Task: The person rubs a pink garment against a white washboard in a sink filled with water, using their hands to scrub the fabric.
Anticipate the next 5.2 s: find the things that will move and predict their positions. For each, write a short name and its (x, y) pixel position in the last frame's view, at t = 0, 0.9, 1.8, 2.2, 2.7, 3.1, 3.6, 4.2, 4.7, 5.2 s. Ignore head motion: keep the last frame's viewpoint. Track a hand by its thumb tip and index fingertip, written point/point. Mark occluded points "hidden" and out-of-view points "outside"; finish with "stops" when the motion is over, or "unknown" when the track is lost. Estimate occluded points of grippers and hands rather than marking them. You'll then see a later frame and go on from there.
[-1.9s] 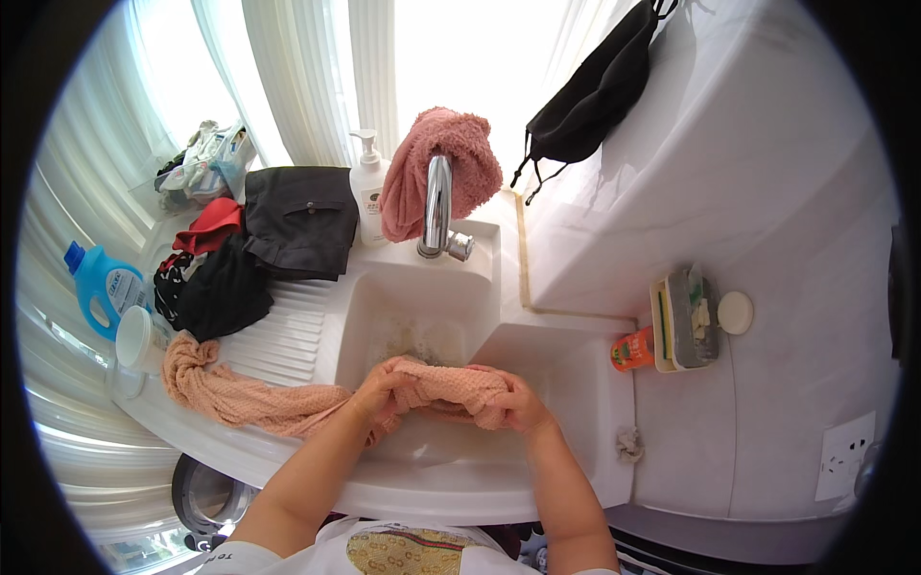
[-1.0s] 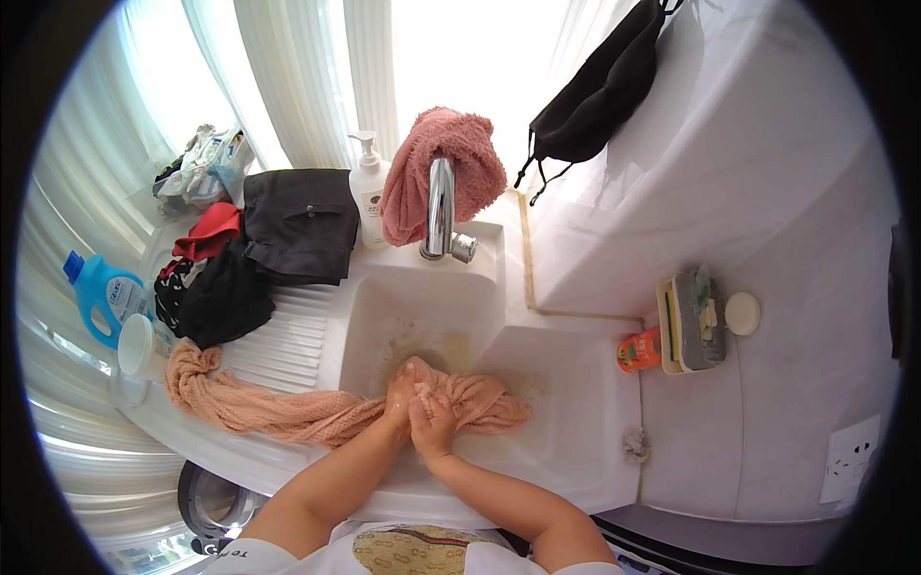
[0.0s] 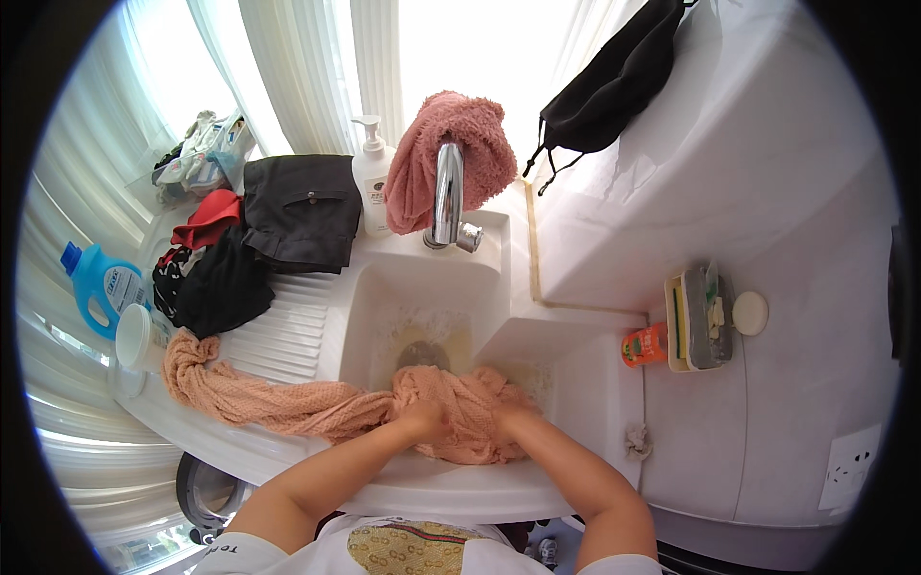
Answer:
peach-pink knitted garment: (377, 405) (375, 402) (324, 401) (329, 398) (357, 405) (367, 402) (363, 399) (389, 387) (361, 409) (392, 394)
left hand: (448, 427)/(438, 420) (423, 363)/(450, 370) (407, 351)/(426, 362) (379, 333)/(411, 347) (415, 364)/(433, 377) (429, 372)/(444, 381) (407, 419)/(403, 394) (395, 349)/(423, 353) (407, 352)/(436, 366) (410, 359)/(433, 370)
right hand: (476, 417)/(475, 400) (434, 371)/(443, 377) (401, 378)/(408, 376) (399, 376)/(407, 374) (413, 381)/(417, 387) (432, 377)/(435, 387) (457, 412)/(449, 392) (404, 385)/(410, 378) (422, 369)/(427, 366) (397, 401)/(405, 391)

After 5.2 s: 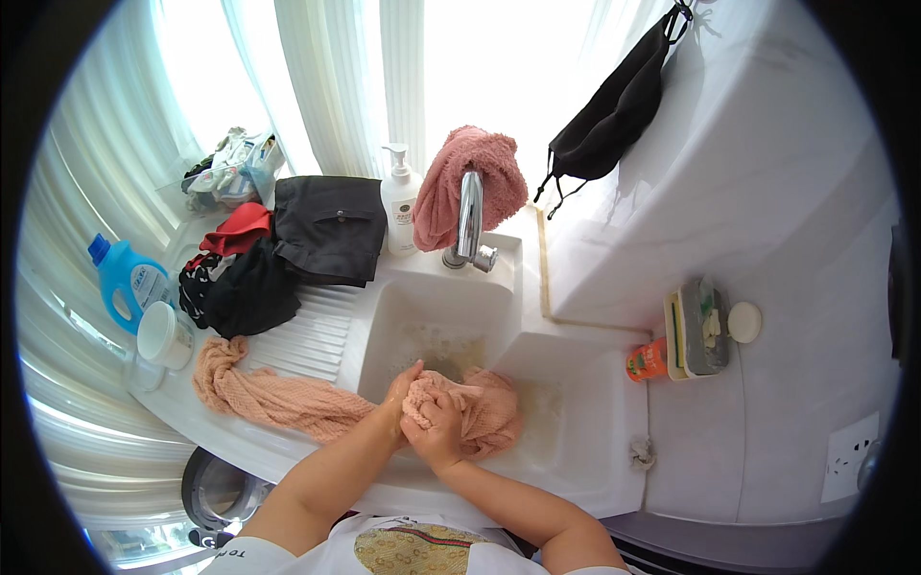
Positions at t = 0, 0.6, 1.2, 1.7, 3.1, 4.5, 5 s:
peach-pink knitted garment: (410, 402) (403, 418) (370, 400) (374, 402) (384, 412) (386, 411) (373, 403)
left hand: (429, 371)/(450, 382) (463, 403)/(459, 391) (425, 436)/(420, 419) (437, 416)/(447, 386) (431, 376)/(445, 388) (447, 373)/(461, 385) (435, 421)/(428, 409)
right hand: (415, 409)/(423, 401) (471, 401)/(471, 399) (510, 393)/(519, 389) (498, 406)/(498, 400) (436, 384)/(440, 387) (445, 380)/(448, 384) (514, 370)/(512, 383)

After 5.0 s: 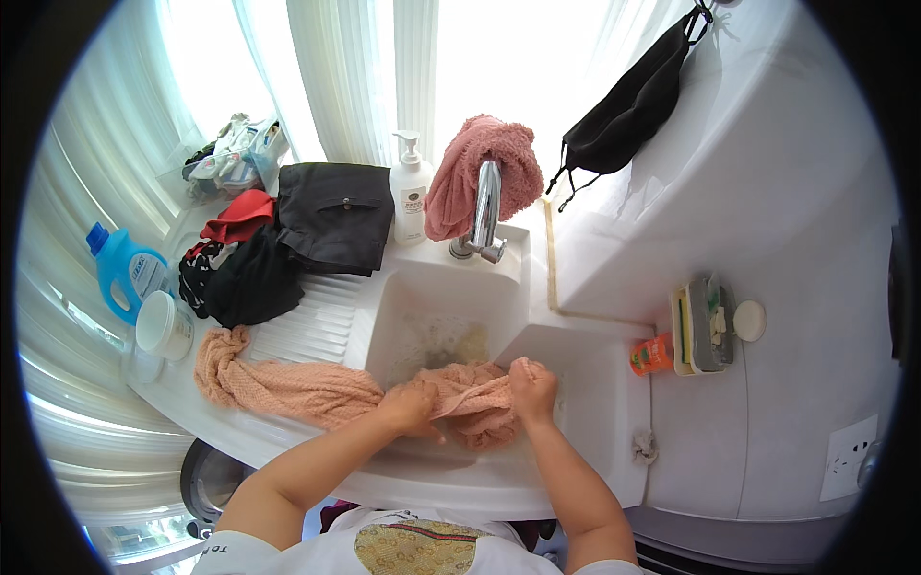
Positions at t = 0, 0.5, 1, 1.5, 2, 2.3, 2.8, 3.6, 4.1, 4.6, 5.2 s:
peach-pink knitted garment: (377, 394) (378, 365) (416, 386) (477, 404) (481, 404) (481, 405) (479, 403) (480, 401) (470, 394) (467, 400) (475, 401)
left hand: (439, 412)/(431, 400) (450, 393)/(442, 385) (390, 394)/(402, 364) (426, 361)/(440, 363) (432, 366)/(452, 374) (440, 367)/(452, 379) (430, 362)/(433, 374) (466, 437)/(455, 398) (456, 371)/(465, 369) (424, 407)/(428, 401) (413, 353)/(448, 374)
right hand: (520, 362)/(517, 375) (473, 404)/(480, 372) (555, 369)/(546, 349) (416, 395)/(427, 387) (441, 375)/(448, 379) (449, 377)/(448, 378) (431, 390)/(433, 390) (552, 367)/(550, 375) (475, 398)/(485, 368) (505, 423)/(505, 400) (415, 399)/(425, 391)

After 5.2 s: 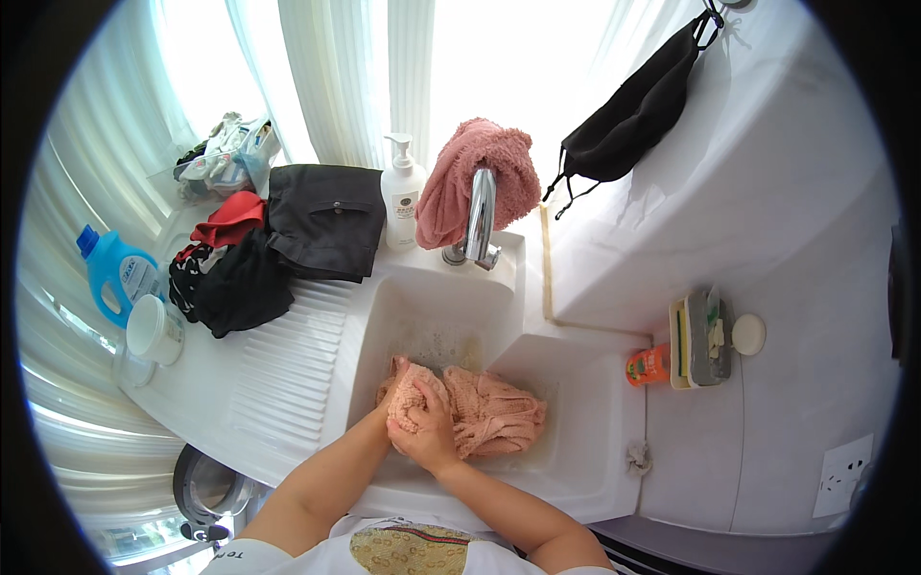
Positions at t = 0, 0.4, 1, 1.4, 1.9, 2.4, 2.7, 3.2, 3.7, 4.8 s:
left hand: (406, 360)/(441, 381) (418, 371)/(438, 386) (423, 377)/(439, 386) (419, 380)/(435, 387) (432, 379)/(449, 389) (429, 361)/(427, 377) (433, 441)/(415, 433) (414, 404)/(412, 385) (401, 356)/(422, 364) (420, 377)/(434, 388)
right hand: (407, 407)/(418, 399) (416, 409)/(423, 401) (421, 398)/(427, 393) (408, 406)/(420, 397) (432, 387)/(438, 388) (480, 370)/(481, 373) (494, 447)/(502, 436) (469, 419)/(474, 409) (427, 404)/(427, 390) (411, 396)/(422, 392)

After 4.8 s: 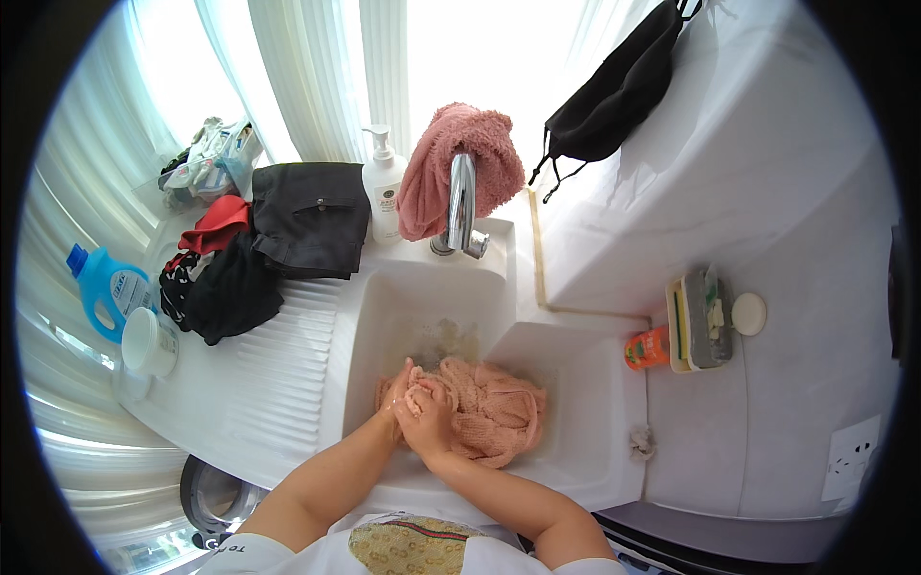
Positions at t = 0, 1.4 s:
left hand: (414, 372)/(428, 382) (421, 378)/(404, 375)
right hand: (406, 392)/(417, 386) (439, 412)/(447, 388)

